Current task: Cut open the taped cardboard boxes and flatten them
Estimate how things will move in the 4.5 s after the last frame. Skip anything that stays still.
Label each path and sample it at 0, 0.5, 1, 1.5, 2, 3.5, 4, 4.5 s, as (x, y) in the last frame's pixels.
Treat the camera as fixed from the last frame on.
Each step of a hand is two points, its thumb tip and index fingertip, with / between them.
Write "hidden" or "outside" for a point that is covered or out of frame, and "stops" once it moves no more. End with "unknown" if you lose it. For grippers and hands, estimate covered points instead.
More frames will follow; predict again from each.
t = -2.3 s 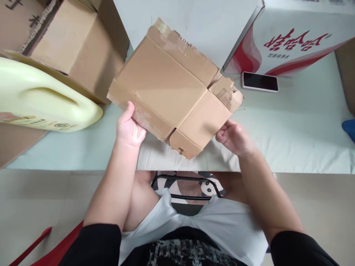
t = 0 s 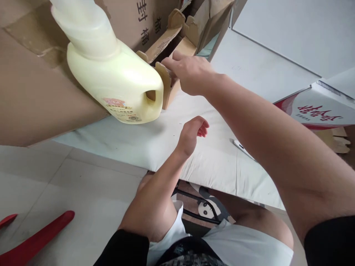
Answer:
brown cardboard box with clear tape patch: (169, 63) (172, 64) (208, 96) (245, 152) (251, 153) (265, 133) (248, 138) (247, 137)
left hand: (204, 118)/(207, 130) (221, 127)/(215, 138) (213, 176)/(202, 166) (242, 130)/(244, 115) (236, 115)/(231, 111) unknown
right hand: (176, 84)/(162, 72) (174, 68)/(174, 70) (242, 97)/(240, 106) (289, 183)/(278, 185) (264, 177)/(287, 169) (290, 170)/(274, 148) (269, 153)/(259, 138) (251, 155)/(245, 147)

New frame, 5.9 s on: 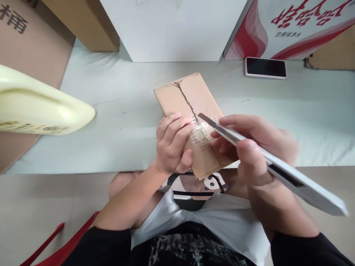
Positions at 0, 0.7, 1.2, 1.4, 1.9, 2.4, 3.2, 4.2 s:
white utility knife: hidden (246, 163) (248, 161) (250, 164) (252, 165) (263, 175) (270, 174) (293, 138)
left hand: (190, 153)/(197, 127) (192, 152)/(195, 131) (192, 152)/(195, 132) (193, 152)/(196, 131) (193, 152)/(196, 131) (193, 153)/(197, 131) (193, 153)/(195, 131) (182, 152)/(192, 132)

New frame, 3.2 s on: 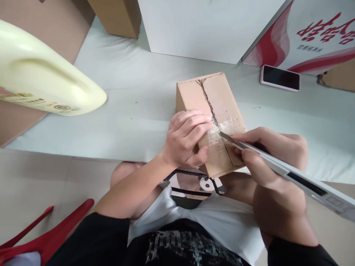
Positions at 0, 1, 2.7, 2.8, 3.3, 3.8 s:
brown cardboard box with clear tape patch: (211, 122) (213, 123) (188, 90) (190, 92) (189, 85) (198, 83)
white utility knife: (291, 177) (318, 146) (225, 130) stops
left hand: (211, 149)/(213, 129) (200, 147)/(210, 130) (161, 118)/(177, 100) (174, 129)/(183, 107) (187, 119)/(175, 95) (186, 120)/(175, 107)
right hand: (239, 152)/(233, 151) (344, 141)/(288, 131) (214, 130)/(228, 95) (214, 127)/(236, 93) (231, 115)/(234, 112) (242, 112)/(243, 115)

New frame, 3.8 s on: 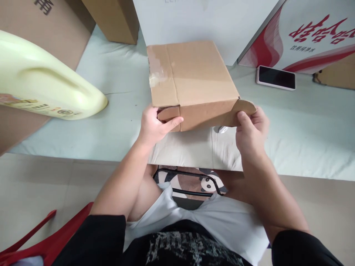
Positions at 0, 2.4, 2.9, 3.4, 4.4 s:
brown cardboard box with clear tape patch: (194, 85) (198, 146) (192, 109) (201, 74) outside
right hand: (238, 112)/(239, 115) (231, 126)/(238, 127) (270, 105)/(241, 113) (250, 121)/(248, 129) (354, 86)/outside

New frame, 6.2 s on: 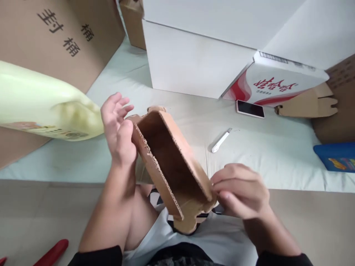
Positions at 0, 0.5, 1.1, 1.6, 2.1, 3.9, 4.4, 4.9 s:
brown cardboard box with printed flap: (172, 166) (193, 157) (193, 148) (191, 115) (204, 135) (204, 136) (205, 136) (199, 130)
white utility knife: (221, 140) (221, 140) (221, 140) (221, 140) (221, 140) (267, 187) (268, 197) (291, 169)
left hand: (131, 118)/(127, 102) (152, 131)/(146, 117) (169, 134)/(173, 132) (156, 119)/(168, 138) (180, 137)/(172, 131) (205, 160)/(212, 145) (204, 159)/(210, 145) (197, 156)/(200, 137)
right hand: (223, 191)/(214, 195) (221, 181)/(217, 169) (239, 158)/(229, 152) (233, 169)/(223, 136) (224, 159)/(218, 151) (243, 173)/(246, 180) (242, 179)/(245, 191) (298, 160)/(295, 168)

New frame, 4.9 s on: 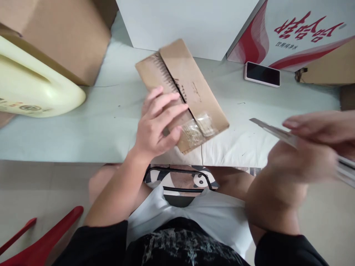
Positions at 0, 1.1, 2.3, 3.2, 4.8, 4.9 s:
brown cardboard box with printed flap: (182, 96) (177, 83) (202, 92) (169, 104) outside outside
white utility knife: (308, 148) (238, 127) stops
left hand: (180, 133)/(186, 109) (160, 121)/(149, 92) (167, 132)/(164, 112) (126, 93)/(130, 98) (129, 94)/(131, 94) (130, 94)/(132, 95)
right hand: (326, 134)/(316, 145) (196, 117)/(200, 98) (265, 102)/(235, 94) (244, 116)/(229, 108) outside outside

